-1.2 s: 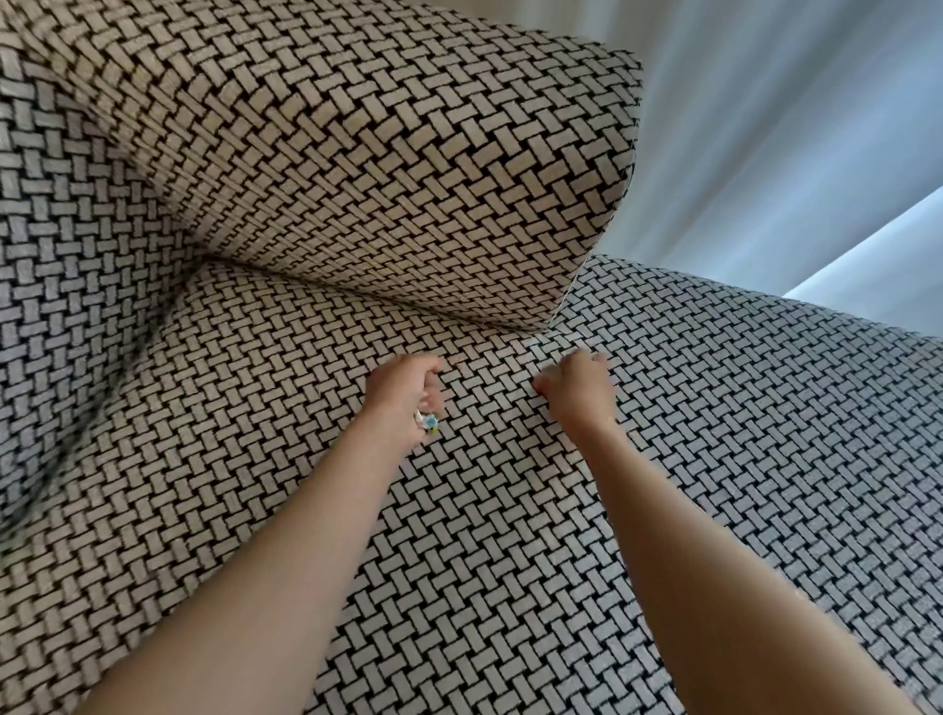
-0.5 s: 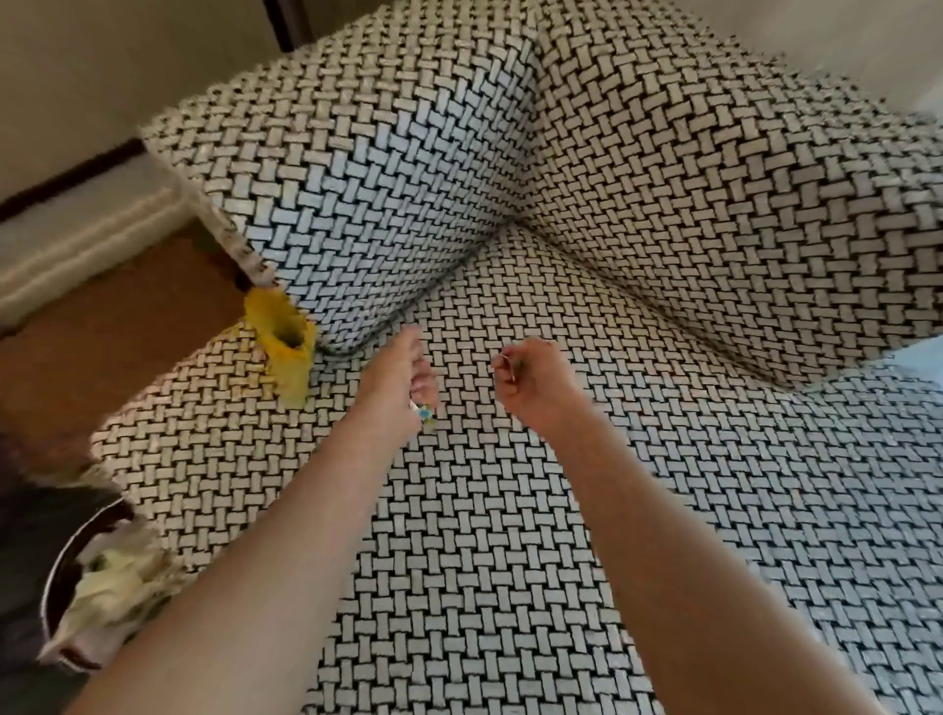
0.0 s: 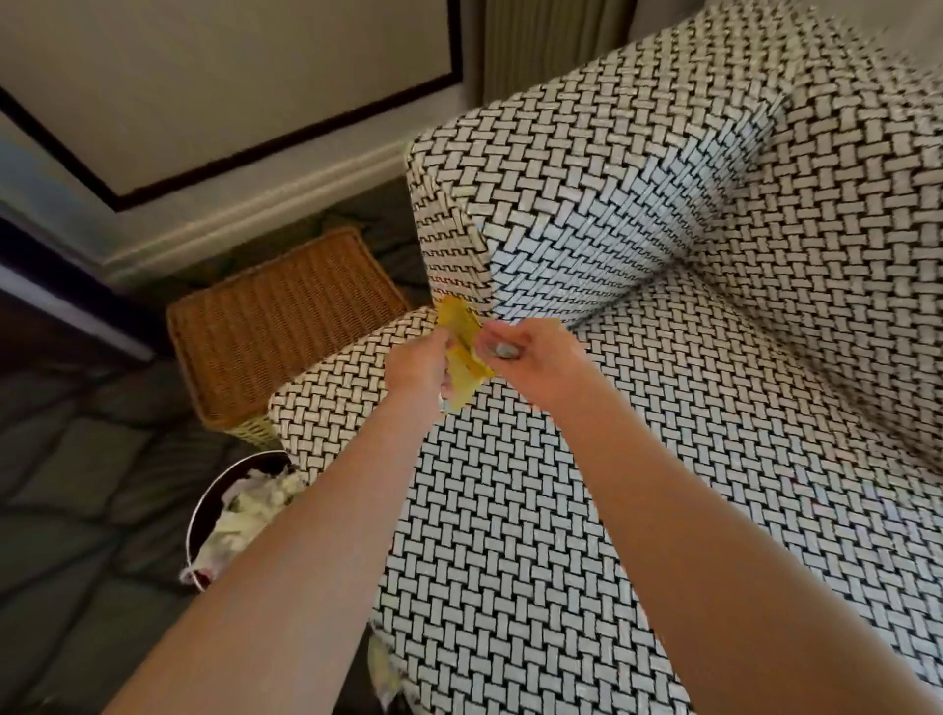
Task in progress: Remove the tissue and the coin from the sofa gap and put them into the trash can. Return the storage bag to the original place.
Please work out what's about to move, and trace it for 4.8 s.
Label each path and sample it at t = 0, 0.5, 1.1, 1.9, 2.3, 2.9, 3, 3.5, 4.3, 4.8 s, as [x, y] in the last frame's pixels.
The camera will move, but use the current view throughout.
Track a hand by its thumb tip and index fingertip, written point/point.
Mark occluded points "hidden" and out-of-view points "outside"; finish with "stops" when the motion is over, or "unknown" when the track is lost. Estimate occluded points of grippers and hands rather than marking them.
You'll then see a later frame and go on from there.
yellow storage bag with black label: [463, 354] [463, 354] [463, 354] [463, 354] [463, 354] [463, 354] [463, 354] [456, 334] [373, 356] [317, 321]
crumpled tissue with colorful print: [442, 401] [433, 406] [202, 490] [212, 540] [216, 540] stops
small silver coin: [505, 351] [373, 426] [239, 503] [256, 521] hidden hidden hidden hidden hidden hidden
left hand: [447, 331]/[453, 349] [434, 348]/[439, 358] [210, 470]/[217, 464] [200, 528]/[207, 527] [190, 526]/[215, 512] [440, 377]/[442, 362] [466, 395]/[458, 376] [469, 370]/[456, 378] [337, 341]/[332, 340] [283, 323]/[287, 315]
right hand: [507, 343]/[485, 337] [492, 332]/[485, 327] [237, 473]/[232, 470] [260, 499]/[254, 506] [257, 497]/[257, 505] [490, 390]/[484, 386] [497, 379]/[505, 365] [463, 359]/[465, 346] [379, 304]/[407, 313] [335, 302]/[331, 303]

